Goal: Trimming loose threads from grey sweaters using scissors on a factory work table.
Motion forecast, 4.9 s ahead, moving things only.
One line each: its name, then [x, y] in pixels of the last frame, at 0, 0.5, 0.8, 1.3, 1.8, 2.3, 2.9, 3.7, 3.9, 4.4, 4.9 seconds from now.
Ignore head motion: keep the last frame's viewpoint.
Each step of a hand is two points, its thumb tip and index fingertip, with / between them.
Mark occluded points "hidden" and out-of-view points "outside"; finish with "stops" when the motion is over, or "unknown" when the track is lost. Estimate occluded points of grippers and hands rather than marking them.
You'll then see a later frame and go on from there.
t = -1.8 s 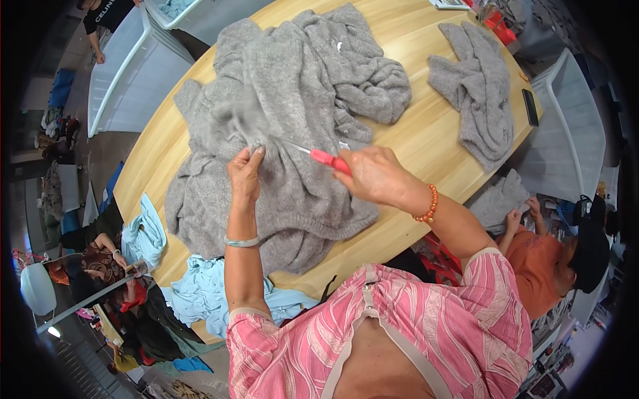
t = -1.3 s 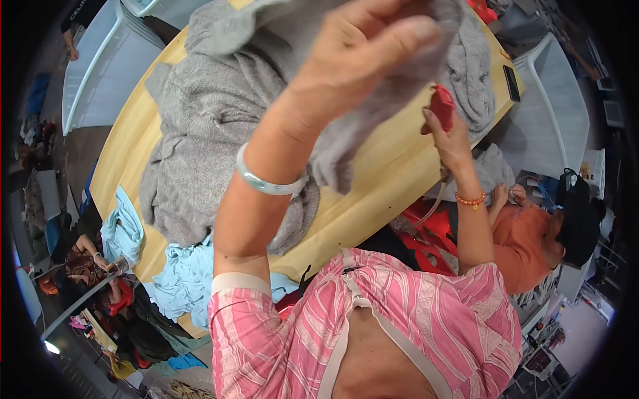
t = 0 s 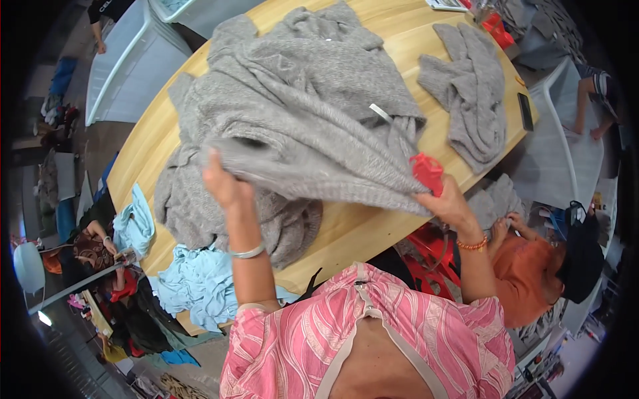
red-handled scissors: [419, 163] [398, 209] [407, 199] [384, 182] [394, 195] [397, 200] [398, 183] [419, 201] [398, 222] [435, 204] [471, 184]
grey knit sweater: [315, 130] [325, 111] [328, 116] [324, 121] [322, 124] [318, 123] [314, 124] [317, 123] [337, 143] [476, 160] [492, 83]
left hand: [210, 145]/[214, 137] [350, 140]/[340, 119] [323, 124]/[309, 98] [335, 146]/[320, 118] [364, 183]/[361, 150] [352, 163]/[354, 142] [357, 164]/[347, 134] [340, 201]/[339, 179] [350, 260]/[358, 242] [434, 282]/[473, 268] [367, 66]/[378, 37]
right hand: [413, 200]/[410, 174] [399, 224]/[408, 218] [411, 216]/[420, 213] [394, 198]/[401, 191] [404, 211]/[414, 209] [404, 214]/[412, 209] [402, 200]/[411, 194] [421, 219]/[430, 218] [400, 236]/[405, 229] [491, 200]/[499, 173] [503, 114]/[513, 96]

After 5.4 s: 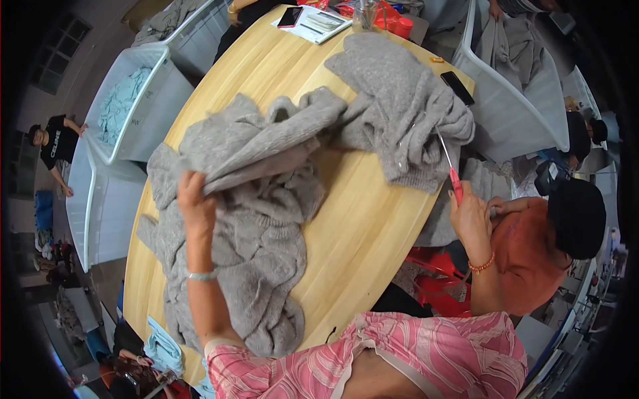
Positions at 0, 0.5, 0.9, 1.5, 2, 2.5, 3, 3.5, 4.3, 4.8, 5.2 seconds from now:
red-handled scissors: [453, 176] [354, 236] [344, 283] [353, 281] [359, 286] [355, 292] [348, 288] [364, 286] [276, 320] [267, 325] [275, 302]
grey knit sweater: [245, 145] [231, 284] [234, 283] [242, 281] [243, 281] [243, 280] [241, 283] [251, 280] [260, 278] [246, 276] [237, 290]
left hand: [202, 197]/[202, 176] [205, 330]/[198, 322] [303, 258]/[285, 239] [305, 251]/[283, 233] [313, 267]/[307, 253] [291, 257]/[292, 246] [301, 261]/[300, 250] [329, 264]/[317, 244] [184, 317]/[183, 313] [164, 309]/[165, 310] [134, 277]/[130, 271]
right hand: [454, 193]/[462, 190] [366, 252]/[371, 240] [361, 295]/[366, 286] [365, 292]/[370, 282] [372, 302]/[379, 294] [370, 303]/[375, 293] [364, 302]/[371, 292] [378, 296]/[384, 287] [294, 325]/[288, 316] [288, 331]/[281, 316] [298, 309]/[285, 300]

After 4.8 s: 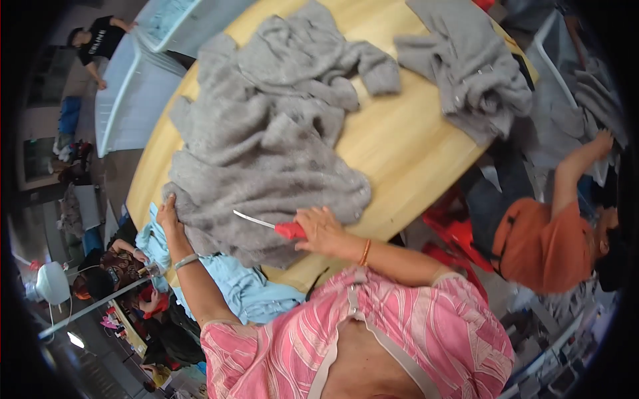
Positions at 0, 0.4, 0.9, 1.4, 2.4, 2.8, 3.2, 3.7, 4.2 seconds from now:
red-handled scissors: [281, 228] [297, 206] [422, 163] [337, 177] [393, 183] [384, 184] [393, 168] [397, 199] [373, 190]
grey knit sweater: [270, 185] [258, 190] [342, 139] [315, 144] [325, 115] [325, 114] [326, 110] [332, 125] [323, 115]
left hand: [175, 195]/[175, 197] [158, 145]/[155, 140] [308, 149]/[293, 126] [231, 186]/[222, 189] [316, 158]/[298, 148] [315, 127]/[315, 124] [322, 147]/[305, 135] [339, 162]/[341, 156] [314, 157]/[313, 161]
right hand: [300, 242]/[299, 222] [318, 220]/[307, 207] [414, 182]/[422, 171] [345, 199]/[352, 181] [405, 194]/[410, 186] [391, 194]/[402, 186] [400, 185]/[410, 179] [405, 217]/[416, 210] [383, 205]/[393, 200]

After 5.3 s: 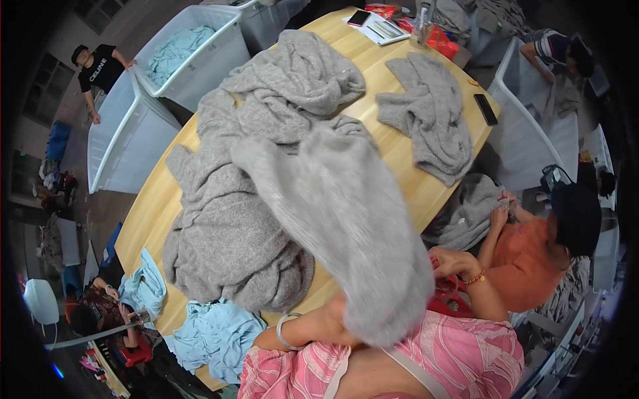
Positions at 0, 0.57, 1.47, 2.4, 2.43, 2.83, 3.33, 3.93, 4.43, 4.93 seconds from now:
red-handled scissors: [434, 262] [437, 231] [439, 192] [373, 208] [370, 209] [370, 215] [385, 227] [376, 228] [364, 217] [348, 230]
grey knit sweater: [344, 214] [449, 150] [429, 105] stops
grey knit sweater: [300, 72] [300, 72] [309, 76] [234, 193] [228, 190] [223, 191] [232, 188] [242, 202] [252, 179] [254, 173]
left hand: [377, 316]/[385, 297] [463, 209]/[478, 181] [304, 126]/[304, 108] [266, 256]/[245, 232] [280, 252]/[260, 228] [304, 182]/[276, 154] [276, 169]/[271, 157] [282, 204]/[273, 188] [300, 197]/[288, 189] [298, 187]/[301, 188]
right hand: [421, 281]/[409, 272] [491, 170]/[497, 145] [442, 206]/[442, 193] [381, 218]/[376, 204] [379, 220]/[374, 207] [380, 232]/[374, 217] [392, 242]/[388, 227] [385, 242]/[382, 225] [371, 236]/[373, 222] [365, 244]/[368, 232]

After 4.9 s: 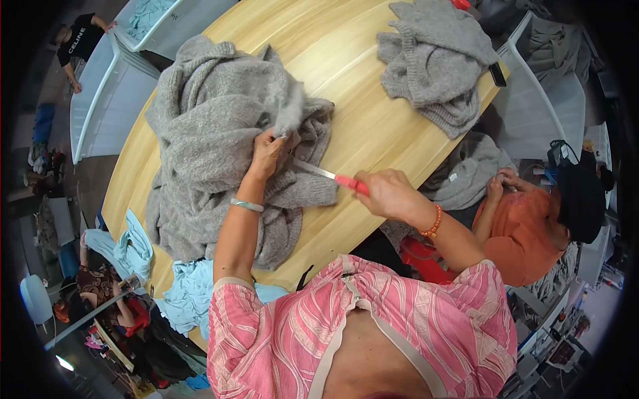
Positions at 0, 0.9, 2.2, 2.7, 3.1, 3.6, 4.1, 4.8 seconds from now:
red-handled scissors: [341, 180] [364, 173] [349, 159] [384, 141] [363, 152] [389, 138] [350, 139] [312, 126]
grey knit sweater: [235, 115] [232, 117] [263, 149] [285, 143] [283, 139] [300, 120] [312, 119] [325, 118]
left hand: [287, 131]/[290, 131] [270, 112]/[275, 105] [187, 168]/[179, 173] [279, 164]/[266, 151] [196, 130]/[183, 135] [318, 132]/[319, 122] [271, 82]/[269, 79] [324, 169]/[315, 153]
right hand: [359, 195]/[363, 183] [371, 195]/[380, 188] [359, 176]/[363, 166] [389, 158]/[389, 145] [371, 169]/[375, 160] [394, 156]/[398, 148] [360, 156]/[368, 151] [332, 136]/[334, 133]

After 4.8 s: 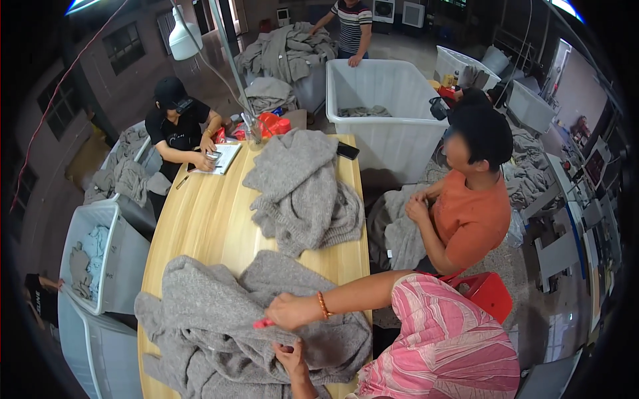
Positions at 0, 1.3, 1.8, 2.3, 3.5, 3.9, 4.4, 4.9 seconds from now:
red-handled scissors: [263, 323] [321, 294] [355, 315] hidden [309, 265] [291, 305] [264, 343] [259, 389]
grey knit sweater: [265, 314] [283, 305] [273, 305] [318, 253] [293, 192] stops
grey knit sweater: hidden [209, 327] [209, 327] [209, 327] [201, 375] [231, 385] [229, 393] [224, 395]
left hand: [297, 341]/[282, 336] [270, 293]/[267, 294] [276, 350]/[273, 350] [342, 290]/[337, 286] outside outside outside outside
right hand: [280, 319]/[281, 316] [340, 298]/[338, 289] [370, 312]/[370, 305] [388, 202]/[364, 204] [322, 271]/[306, 259] [307, 308]/[290, 298] [278, 343]/[259, 337] [272, 383]/[252, 383]

